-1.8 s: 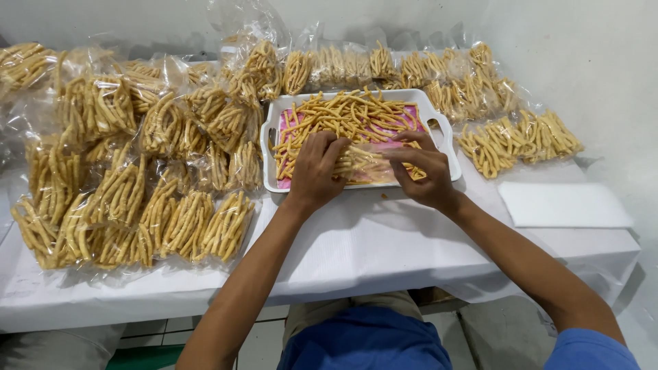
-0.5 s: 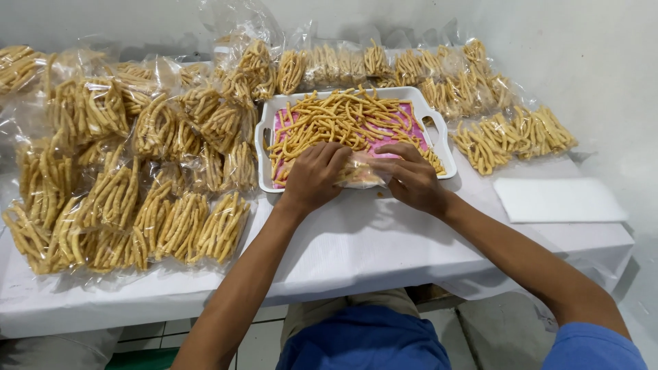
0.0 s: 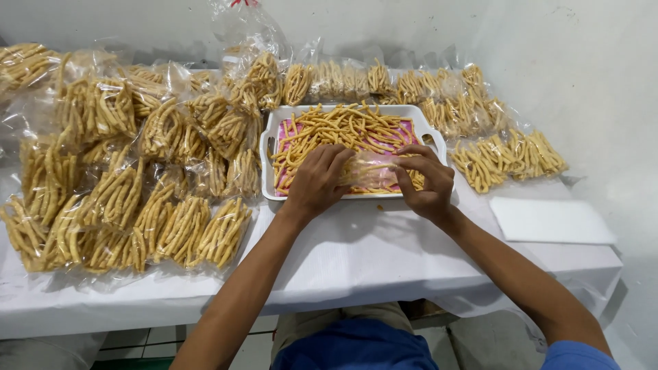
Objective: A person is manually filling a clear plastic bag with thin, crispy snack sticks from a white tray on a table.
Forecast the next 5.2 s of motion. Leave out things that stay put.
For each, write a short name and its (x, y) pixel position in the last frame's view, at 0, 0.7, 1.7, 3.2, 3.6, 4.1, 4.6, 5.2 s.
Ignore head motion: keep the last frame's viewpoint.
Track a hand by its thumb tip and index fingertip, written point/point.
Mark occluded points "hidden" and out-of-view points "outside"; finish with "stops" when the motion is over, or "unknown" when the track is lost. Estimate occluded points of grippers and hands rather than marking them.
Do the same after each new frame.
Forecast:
clear plastic bag filled with snack sticks: (362, 172) (358, 178) (361, 172) (324, 139) (288, 99) (207, 66) (205, 88) (203, 87)
left hand: (351, 179)/(354, 150) (351, 184)/(354, 162) (361, 184)/(351, 152) (338, 155)/(312, 150) (307, 130)/(280, 95) (207, 84)/(195, 51) (204, 80)/(200, 82) (189, 73)/(191, 90)
right hand: (397, 167)/(395, 162) (384, 178)/(381, 177) (395, 166)/(396, 162) (393, 166)/(397, 160) (393, 165)/(398, 160) (397, 166)/(401, 166) stops

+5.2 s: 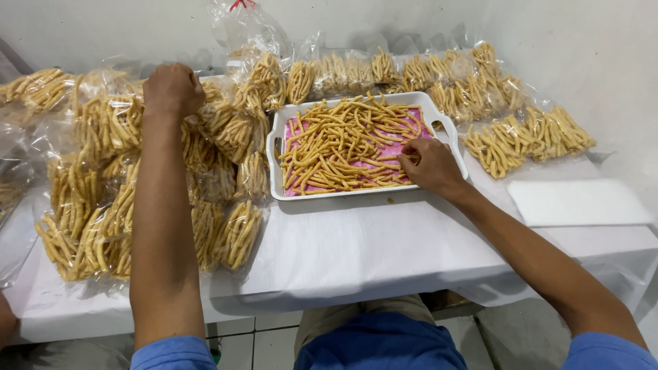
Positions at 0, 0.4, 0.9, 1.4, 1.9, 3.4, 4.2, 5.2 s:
empty clear plastic bag: hidden hidden hidden hidden hidden (529, 208) (521, 204) (456, 206)
left hand: (188, 83)/(192, 98) (208, 41)/(207, 52) (335, 194)/(324, 180) (329, 199)/(323, 187) (365, 220)/(350, 214) (354, 213)/(350, 216) (354, 213)/(350, 214) (375, 181)/(373, 179)
right hand: (400, 157)/(403, 156) (403, 151)/(404, 148) (417, 181)/(416, 164) (430, 188)/(423, 181) (517, 217)/(520, 185) (531, 191)/(549, 183) (517, 199)/(551, 190) (454, 144)/(443, 133)

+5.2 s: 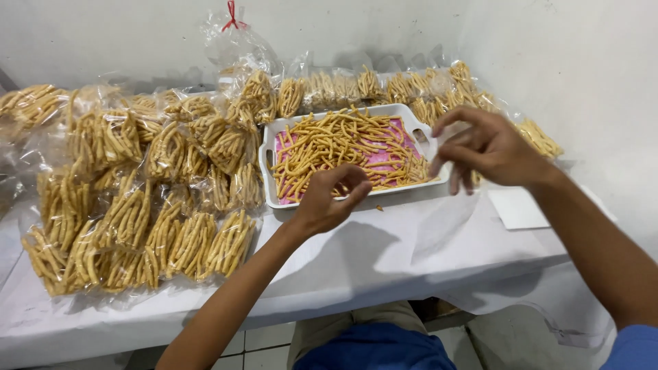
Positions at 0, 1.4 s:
empty clear plastic bag: (446, 206) (355, 188)
left hand: (371, 185)/(368, 183) (349, 168)/(349, 148)
right hand: (442, 149)/(431, 140) (368, 168)/(368, 150)

